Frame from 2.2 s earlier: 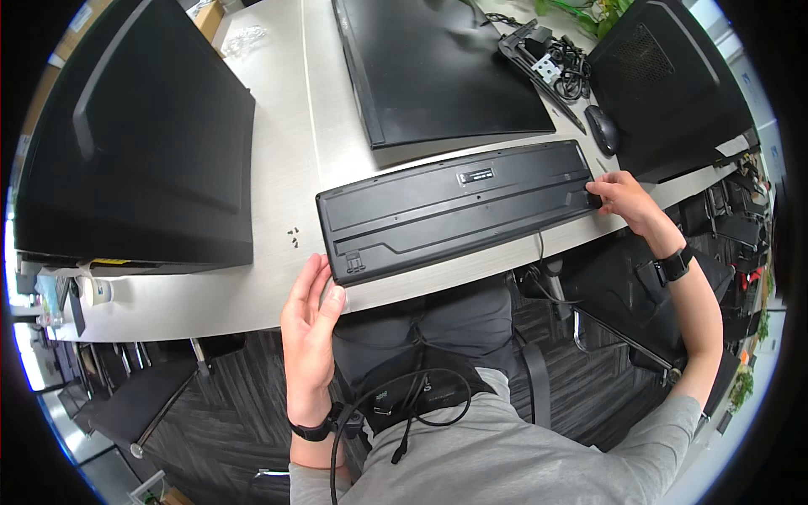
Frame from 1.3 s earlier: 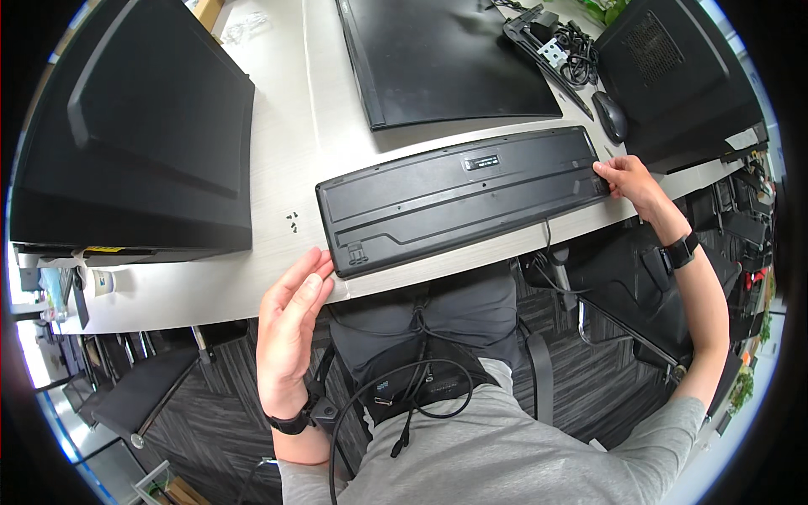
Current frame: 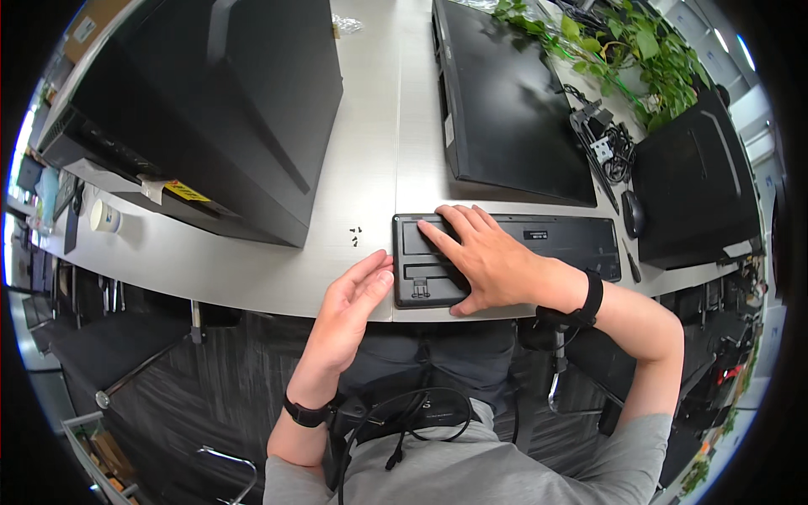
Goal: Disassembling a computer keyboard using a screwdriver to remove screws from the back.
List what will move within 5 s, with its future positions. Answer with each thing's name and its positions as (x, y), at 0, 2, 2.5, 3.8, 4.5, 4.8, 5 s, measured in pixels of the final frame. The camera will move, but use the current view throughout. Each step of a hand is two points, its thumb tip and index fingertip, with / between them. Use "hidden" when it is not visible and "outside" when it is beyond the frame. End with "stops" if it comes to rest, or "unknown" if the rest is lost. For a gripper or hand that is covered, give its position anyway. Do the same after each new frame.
black keyboard: (520, 258) (507, 259) (500, 260) stops
left hand: (382, 271)/(384, 253) (396, 259)/(385, 228) (422, 317)/(387, 226) (424, 312)/(394, 240) (400, 296)/(408, 284) stops
right hand: (459, 305)/(427, 221) (461, 312)/(407, 229) (461, 312)/(410, 236) (467, 302)/(423, 228) (467, 304)/(426, 229) (462, 307)/(422, 226) (452, 306)/(418, 222)

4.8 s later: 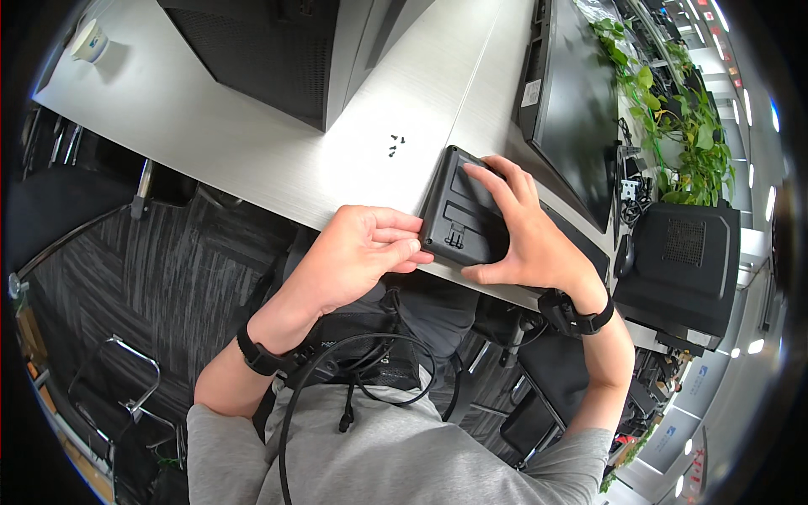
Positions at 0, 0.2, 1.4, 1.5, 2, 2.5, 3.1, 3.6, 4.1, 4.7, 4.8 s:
left hand: (416, 239)/(423, 227) (416, 239)/(422, 225) (416, 238)/(417, 230) (417, 236)/(417, 229) (439, 197)/(438, 163) (443, 271)/(444, 180) (446, 271)/(441, 186) (446, 272)/(442, 191) stops
right hand: (470, 271)/(469, 169) (460, 266)/(468, 163) (458, 265)/(468, 172) (455, 266)/(468, 171) (451, 271)/(468, 162) (451, 170)/(472, 166) (459, 155)/(486, 169) (452, 160)/(483, 173) (451, 162)/(489, 177) stops

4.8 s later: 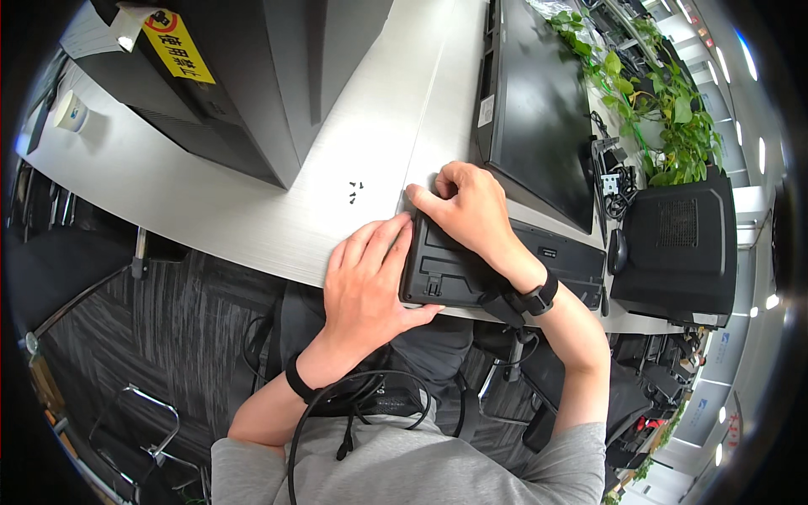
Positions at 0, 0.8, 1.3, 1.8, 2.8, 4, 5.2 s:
left hand: (427, 304)/(406, 231) (429, 302)/(409, 230) (429, 300)/(407, 226) (419, 298)/(403, 228) (386, 258)/(377, 221) (364, 247)/(362, 215) (344, 242)/(353, 207)
right hand: (417, 197)/(453, 206) (422, 192)/(447, 199) (410, 184)/(437, 198) (433, 206)/(440, 190) (593, 273)/(587, 271) (585, 280)/(585, 284) (612, 292)/(613, 277)

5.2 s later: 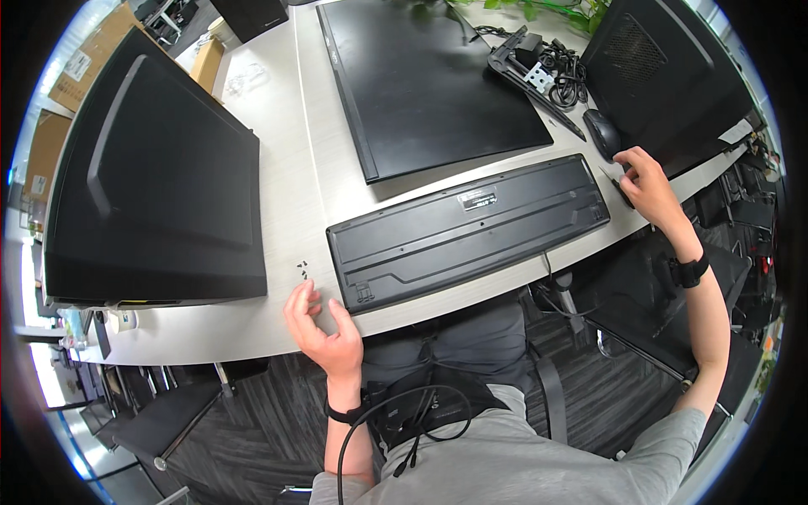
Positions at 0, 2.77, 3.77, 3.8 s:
left hand: (327, 305)/(308, 281) (318, 300)/(314, 284) (325, 306)/(329, 295) (325, 305)/(329, 295)
right hand: (625, 179)/(616, 163) (763, 282)/(761, 247) (609, 204)/(610, 197) (609, 204)/(610, 197)

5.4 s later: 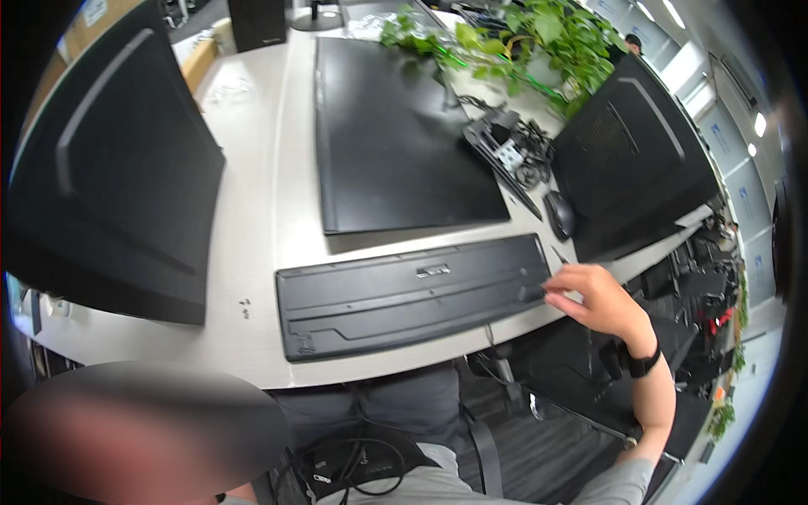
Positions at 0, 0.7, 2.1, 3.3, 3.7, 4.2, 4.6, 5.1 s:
right hand: (549, 300)/(549, 290) (542, 305)/(543, 296) (261, 430)/(263, 401) (521, 150)/(489, 117) (402, 205)/(417, 163) (355, 271)/(352, 223) (337, 269)/(330, 242) (335, 309)/(326, 289)

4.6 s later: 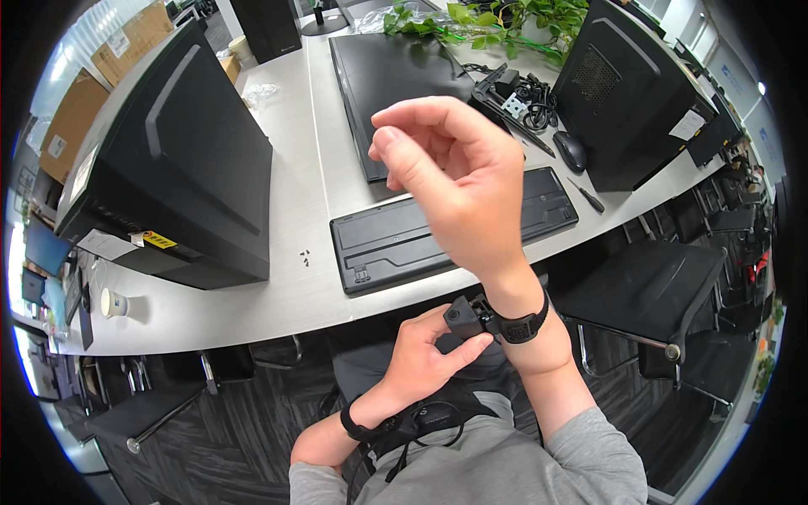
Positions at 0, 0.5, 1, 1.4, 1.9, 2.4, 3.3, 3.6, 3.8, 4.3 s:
left hand: (486, 339)/(484, 323) (482, 341)/(477, 303) (347, 286)/(338, 267) (303, 282)/(297, 273) (291, 281)/(284, 276) (305, 281)/(295, 273) stops
right hand: (380, 137)/(374, 126) (382, 187)/(374, 172) (466, 221)/(469, 205) (617, 195)/(618, 198) (598, 197)/(603, 197) (603, 210)/(607, 202) stops

